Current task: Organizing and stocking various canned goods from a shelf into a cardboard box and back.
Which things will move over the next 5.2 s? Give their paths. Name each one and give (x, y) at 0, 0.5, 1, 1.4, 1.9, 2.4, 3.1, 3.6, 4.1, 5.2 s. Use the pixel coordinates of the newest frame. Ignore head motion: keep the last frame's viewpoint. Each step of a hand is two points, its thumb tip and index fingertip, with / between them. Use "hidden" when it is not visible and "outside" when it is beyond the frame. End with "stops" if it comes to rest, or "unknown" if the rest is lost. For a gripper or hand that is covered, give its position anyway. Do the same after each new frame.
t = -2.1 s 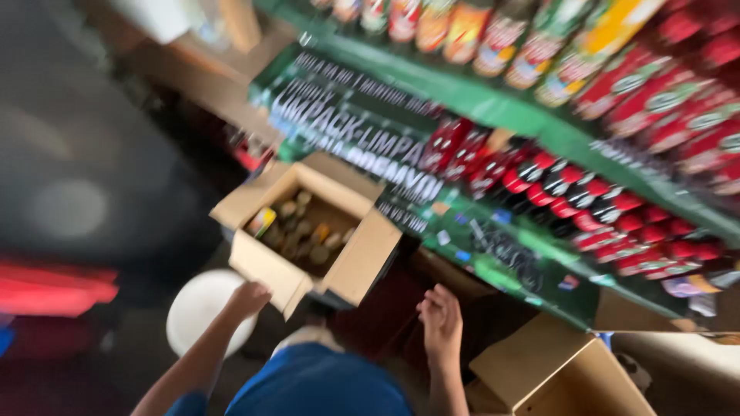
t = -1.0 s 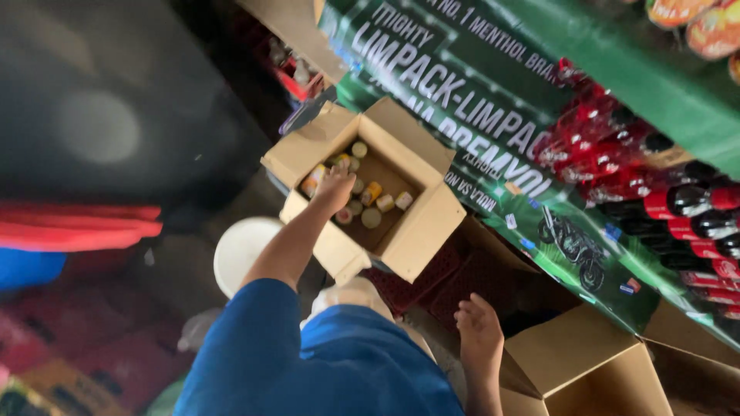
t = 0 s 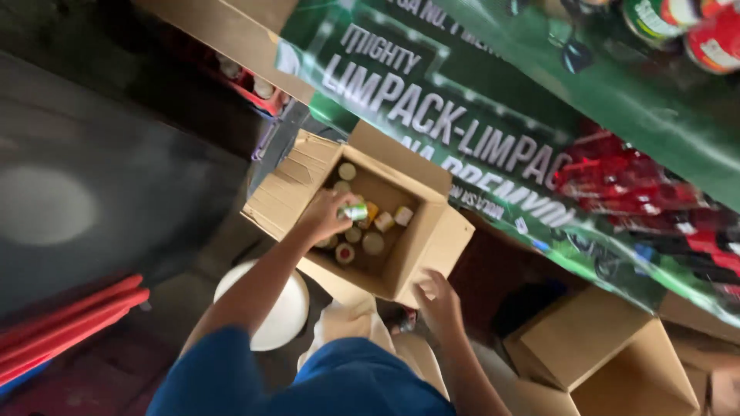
green and yellow can: (355, 211) (290, 315) (283, 321) (314, 318) (369, 313) (460, 355) outside outside outside outside
555 sardines can: hidden hidden hidden (355, 243) (477, 353) (524, 389) outside outside outside outside
left hand: (350, 221)/(354, 206) (283, 329)/(275, 310) (263, 325)/(264, 302) (290, 293)/(298, 270) (356, 286)/(378, 288) (466, 342)/(476, 343) outside outside/(638, 382) outside outside/(606, 399)
right hand: (413, 287)/(423, 272) (340, 213)/(339, 207) (347, 224)/(336, 214) (348, 252)/(352, 229) (494, 366)/(499, 326) (548, 387)/(522, 364) outside outside outside outside

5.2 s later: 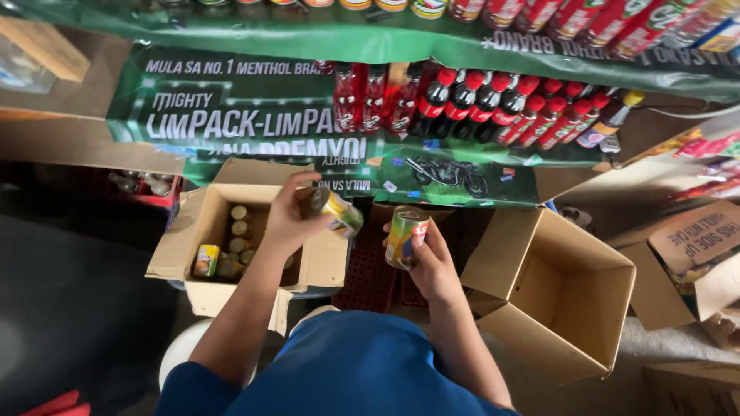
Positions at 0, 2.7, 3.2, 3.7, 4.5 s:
555 sardines can: (406, 237) (408, 231) (406, 231) (417, 229) (383, 262)
right hand: (416, 235)/(404, 212) (418, 228)/(411, 210) (415, 229)/(410, 210) (426, 229)/(418, 211) (394, 285)/(398, 247)

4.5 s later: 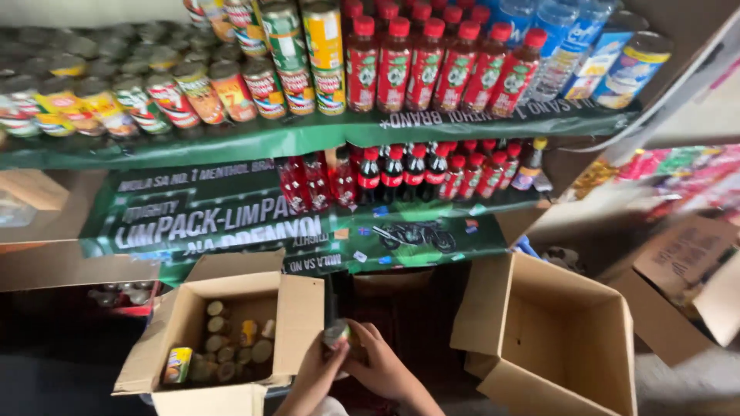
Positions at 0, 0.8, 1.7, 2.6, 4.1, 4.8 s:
555 sardines can: (338, 339) (362, 344) (242, 31) (261, 52) (259, 50) (272, 55)
left hand: (343, 342)/(342, 331) (370, 350)/(361, 321) (263, 30)/(248, 20) (266, 39)/(255, 31) (272, 54)/(250, 28) (280, 55)/(262, 37)
right hand: (346, 361)/(346, 320) (375, 351)/(375, 321) (369, 320)/(371, 291) (363, 314)/(365, 285) (357, 316)/(358, 286) (358, 320)/(360, 290)

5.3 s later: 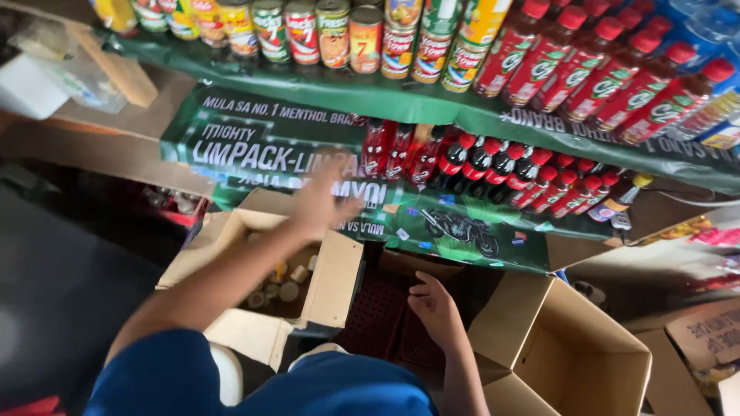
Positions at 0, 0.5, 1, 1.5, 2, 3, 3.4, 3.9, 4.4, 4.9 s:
red, green and white can: (284, 257) (284, 257) (284, 257) (284, 257) (225, 257) (167, 257) (151, 278) (184, 242) (291, 321) (290, 257)
red Young's Town can: hidden (254, 236) (254, 236) (254, 236) (254, 236) (256, 241) (256, 244) (294, 285) (376, 313) (383, 312)
left hand: (366, 199)/(352, 175) (329, 331)/(324, 322) (289, 333)/(283, 326) (264, 282)/(258, 272) (273, 255)/(271, 254) (194, 288)/(181, 275) (195, 323)/(192, 312) (243, 300)/(237, 281) (320, 319)/(317, 294) (319, 248)/(314, 217)
right hand: (411, 302)/(417, 275) (398, 316)/(399, 299) (367, 321)/(365, 305) (332, 307)/(333, 295) (312, 301)/(312, 288) (264, 247)/(259, 239) (257, 250)/(251, 232) (297, 294)/(304, 271) (392, 313)/(378, 295) (398, 309)/(384, 289)

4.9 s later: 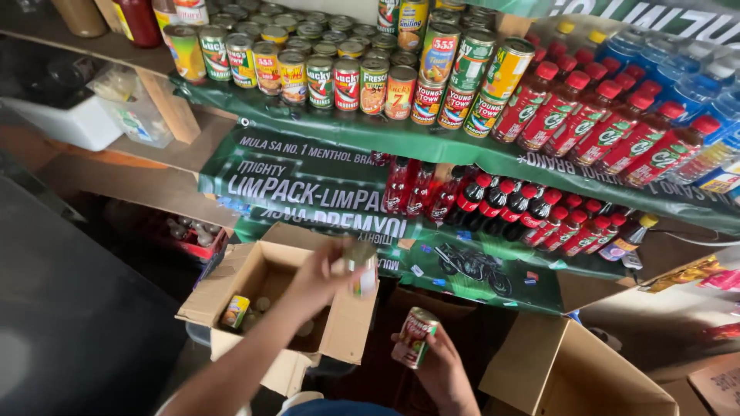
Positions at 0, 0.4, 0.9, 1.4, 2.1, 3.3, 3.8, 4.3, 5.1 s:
red, green and white can: (361, 269) (373, 73) (394, 7) (400, 27) (396, 29) hidden hidden hidden hidden
red Young's Town can: (415, 337) (410, 342) (420, 350) (416, 357) (414, 350) (410, 318) (403, 295) (390, 275) (376, 296)
left hand: (361, 271)/(356, 243) (380, 69)/(371, 42) (410, 9)/outside (413, 22)/(404, 10) (407, 29)/(400, 16) (407, 331)/(411, 296) (406, 313)/(405, 271) (378, 269)/(387, 241) (371, 287)/(386, 271)
right hand: (432, 334)/(416, 315) (428, 340)/(415, 319) (435, 354)/(430, 331) (429, 363)/(428, 337) (427, 355)/(425, 331) (413, 331)/(421, 307) (432, 328)/(428, 301) (431, 330)/(420, 307) (410, 351)/(409, 325)

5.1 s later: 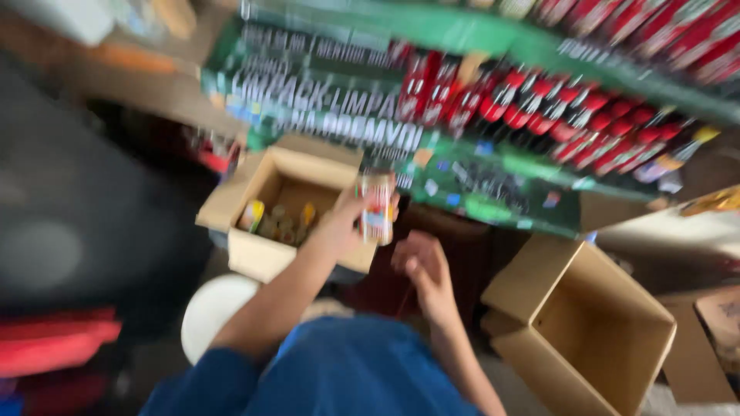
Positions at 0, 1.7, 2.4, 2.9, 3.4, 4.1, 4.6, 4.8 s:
red Young's Town can: (376, 208) outside hidden hidden hidden hidden hidden hidden
yellow-labelled can: (251, 216) (251, 216) (251, 216) (251, 216) (251, 216) (257, 219) (209, 214) (192, 231)
left hand: (369, 198)/(387, 183) outside unknown
right hand: (409, 264)/(411, 239) (377, 236)/(396, 209) (375, 208)/(393, 181) (345, 156)/(356, 132) (269, 215)/(276, 199) (272, 225)/(274, 224) (279, 241)/(277, 231) (288, 242)/(288, 242)

